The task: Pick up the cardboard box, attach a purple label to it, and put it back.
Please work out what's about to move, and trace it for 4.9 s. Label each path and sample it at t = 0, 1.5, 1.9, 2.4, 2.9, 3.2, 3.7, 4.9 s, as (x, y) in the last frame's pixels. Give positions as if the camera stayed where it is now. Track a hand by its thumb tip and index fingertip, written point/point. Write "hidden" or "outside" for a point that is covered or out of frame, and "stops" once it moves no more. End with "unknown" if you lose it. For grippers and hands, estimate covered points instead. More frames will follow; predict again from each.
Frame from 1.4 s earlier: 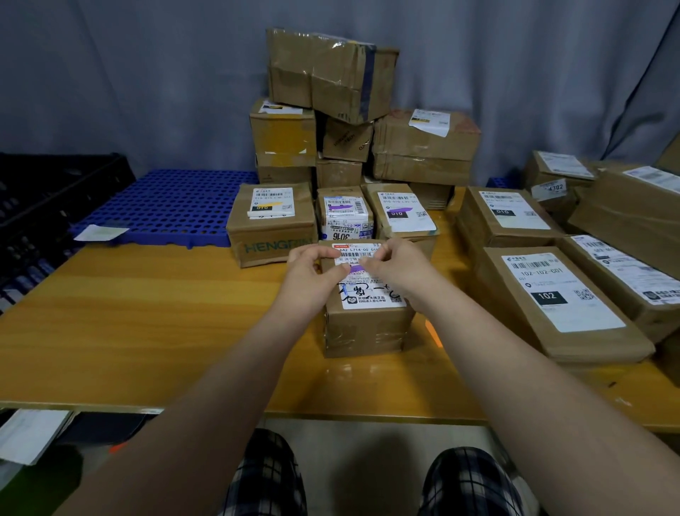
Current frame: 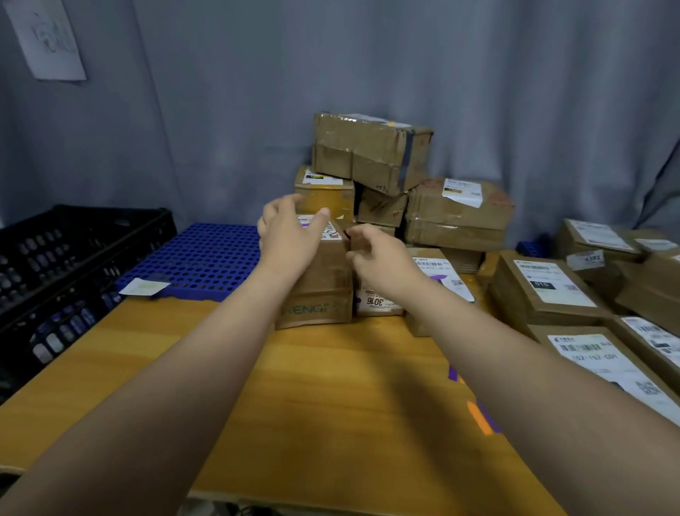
cardboard box marked 102: (606, 372) (489, 335) (420, 393) (417, 399) (420, 404) (438, 435) stops
purple and orange sticky tab pad: (483, 417) (483, 417) (483, 417) (480, 409) (490, 356) (434, 339) (413, 334) (426, 326)
left hand: (324, 205)/(300, 194) (428, 319)/(415, 287) (374, 339)/(369, 306) (372, 347)/(388, 333) (375, 346)/(386, 333) (418, 331)/(418, 330) (405, 331)/(405, 340) (411, 321)/(416, 333)
right hand: (347, 250)/(345, 228) (488, 326)/(499, 277) (438, 351)/(424, 326) (474, 419)/(497, 379) (486, 366)/(486, 368) (430, 351)/(424, 334) (419, 334)/(411, 334) (438, 311)/(427, 300)

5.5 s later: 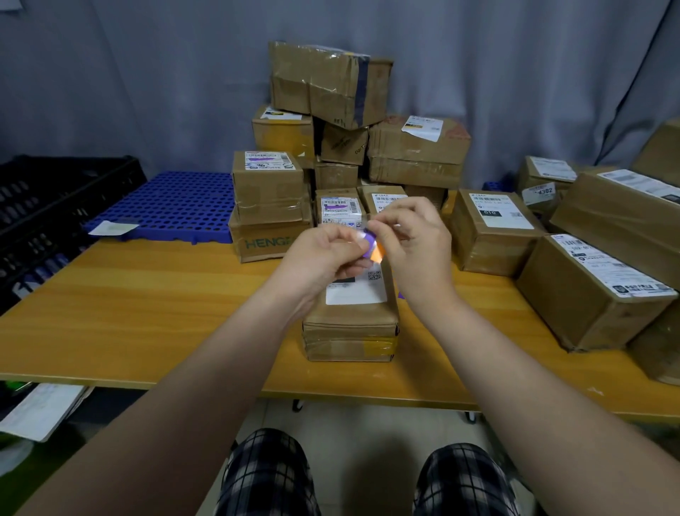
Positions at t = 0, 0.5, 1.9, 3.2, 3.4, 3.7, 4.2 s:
purple and orange sticky tab pad: (372, 248) (360, 226) (364, 250) (340, 237) (376, 233) (452, 285) hidden
orange arrow sticker: hidden hidden hidden (372, 214) (370, 226) (366, 242) (361, 268)
left hand: (368, 243)/(370, 242) (355, 231)/(362, 219) (364, 230)/(371, 236) (337, 222)/(331, 220) (371, 221)/(373, 222) (369, 249)/(369, 256) (336, 280)/(332, 262)
right hand: (374, 221)/(374, 219) (371, 226)/(369, 206) (373, 223)/(370, 220) (377, 214)/(378, 219) (378, 241)/(375, 244) (451, 283)/(449, 289) (388, 263)/(382, 268)

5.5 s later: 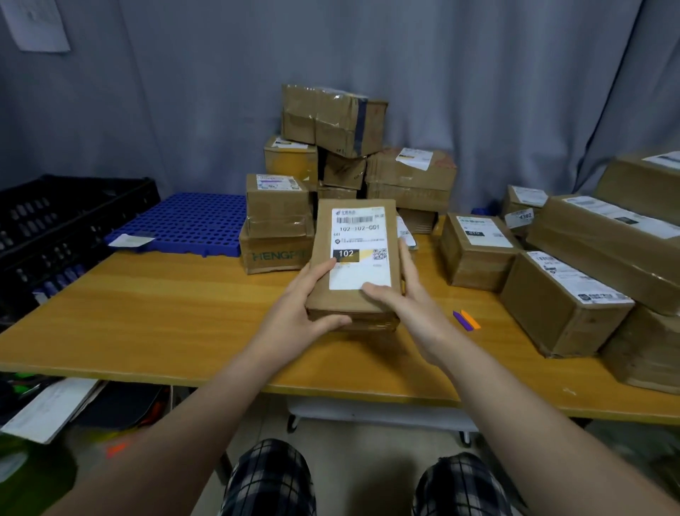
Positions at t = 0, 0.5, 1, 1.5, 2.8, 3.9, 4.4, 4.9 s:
cardboard box marked 102: (356, 263) (440, 112) (422, 130) (420, 136) stops
cardboard box marked 010: (479, 249) (479, 249) (479, 249) (478, 247) (429, 194) (353, 287) (361, 285) (363, 281)
purple and orange sticky tab pad: (400, 301) (400, 301) (400, 301) (400, 301) (400, 301) (401, 299) (409, 309) (360, 237)
left hand: (351, 318)/(339, 256) (403, 142)/(391, 112) (405, 144)/(398, 129) (427, 196)/(421, 185) (397, 218)/(384, 191) (339, 266)/(331, 253) (343, 256)/(340, 254) (340, 218)/(353, 233)
right hand: (361, 282)/(396, 234) (451, 112)/(484, 107) (443, 122)/(459, 121) (451, 205)/(475, 204) (415, 240)/(459, 201) (400, 284)/(404, 283) (404, 318)/(414, 307) (355, 230)/(370, 215)

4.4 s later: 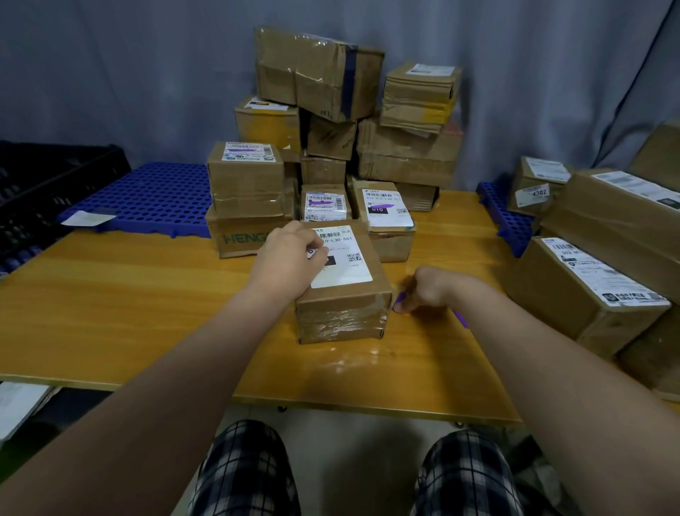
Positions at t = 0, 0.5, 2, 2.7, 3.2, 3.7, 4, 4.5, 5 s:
cardboard box marked 010: (340, 280) (335, 284) (335, 284) (335, 284) (335, 284) (335, 284) (335, 284) (325, 286) (348, 144)
purple and orange sticky tab pad: (401, 300) (340, 222) (313, 230) (304, 221) (371, 250) hidden hidden hidden (417, 284)
orange arrow sticker: hidden hidden hidden hidden hidden (337, 250) (325, 260) (322, 262) (319, 154)
left hand: (323, 242)/(321, 239) (316, 197)/(334, 215) (303, 224)/(313, 221) (305, 211)/(312, 214) (360, 240)/(351, 239) (308, 257)/(313, 248) (311, 258)/(316, 250) (307, 263)/(297, 246) (335, 129)/(323, 101)
right hand: (394, 311)/(407, 298) (334, 213)/(353, 194) (320, 237)/(317, 225) (336, 210)/(332, 214) (376, 233)/(373, 234) (353, 240)/(353, 248) (325, 247)/(337, 260) (319, 264)/(340, 242) (349, 194)/(366, 127)

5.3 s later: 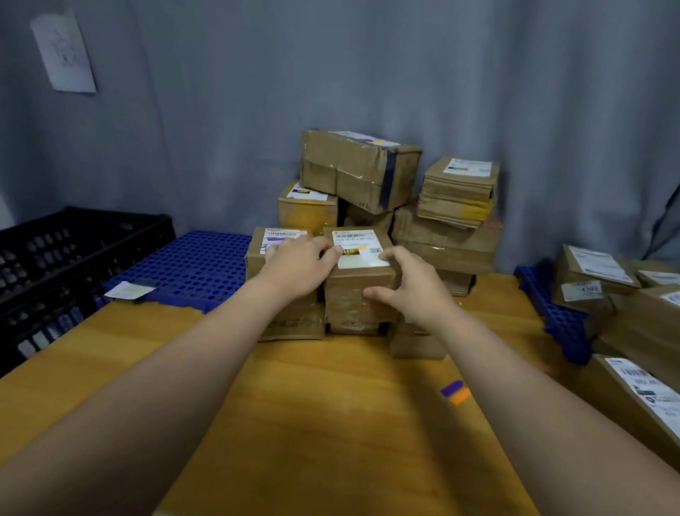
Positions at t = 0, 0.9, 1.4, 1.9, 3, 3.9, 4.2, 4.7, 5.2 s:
long cardboard box marked 150: (643, 330) (643, 330) outside (629, 301) (395, 416) (420, 416) (438, 444) stops
purple and orange sticky tab pad: (456, 393) (456, 393) hidden hidden (454, 391) (454, 352) (413, 358) stops
left hand: (339, 244)/(334, 246) (563, 279)/(533, 259) outside/(676, 356) outside/(561, 285) (378, 387)/(383, 348) (395, 365)/(397, 350) (408, 352)/(419, 368) (413, 343)/(427, 345) (410, 340)/(424, 350)
right hand: (362, 288)/(377, 252) (601, 293)/(611, 258) outside outside (459, 389)/(464, 387) (454, 347)/(450, 318) (415, 354)/(410, 315) (424, 349)/(413, 318) (417, 352)/(414, 327)

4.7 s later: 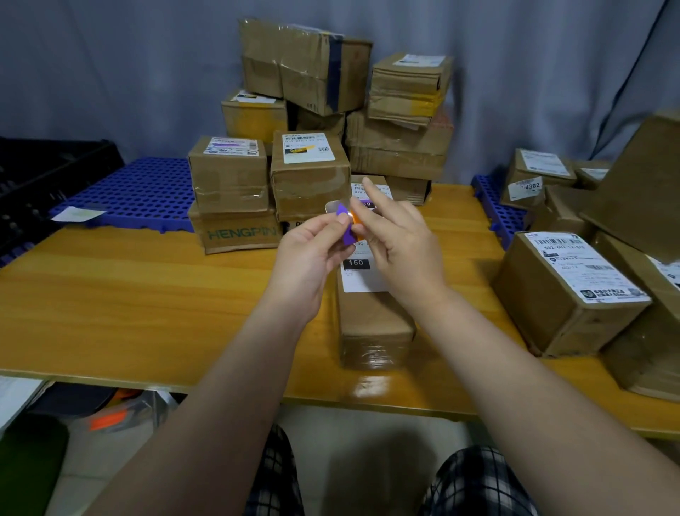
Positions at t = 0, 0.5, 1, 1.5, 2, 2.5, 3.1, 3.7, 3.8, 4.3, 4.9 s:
long cardboard box marked 150: (374, 300) (374, 300) (374, 300) (374, 300) (374, 300) (374, 300) (372, 296) (371, 297) (371, 297) (371, 293) (337, 178)
purple and orange sticky tab pad: (346, 223) (346, 229) (339, 257) (338, 260) (335, 250) (325, 241) (419, 248) hidden hidden hidden hidden
orange arrow sticker: hidden hidden hidden hidden hidden hidden hidden (366, 258) (366, 260) (366, 260) (346, 146)
left hand: (348, 217)/(360, 216) (346, 217)/(358, 223) (333, 246)/(345, 248) (332, 246)/(343, 247) (339, 245)/(343, 246) (325, 233)/(328, 233) (374, 250)/(369, 231) (364, 266)/(360, 243) (365, 265)/(361, 242) (365, 263)/(348, 244) (315, 186)/(283, 141)
right hand: (360, 225)/(350, 198) (354, 228)/(352, 208) (338, 249)/(334, 235) (335, 254)/(332, 242) (335, 263)/(347, 253) (344, 247)/(351, 248) (424, 226)/(421, 229) (370, 245)/(372, 258) (365, 249)/(375, 255) (374, 247)/(398, 245) (365, 195)/(383, 161)

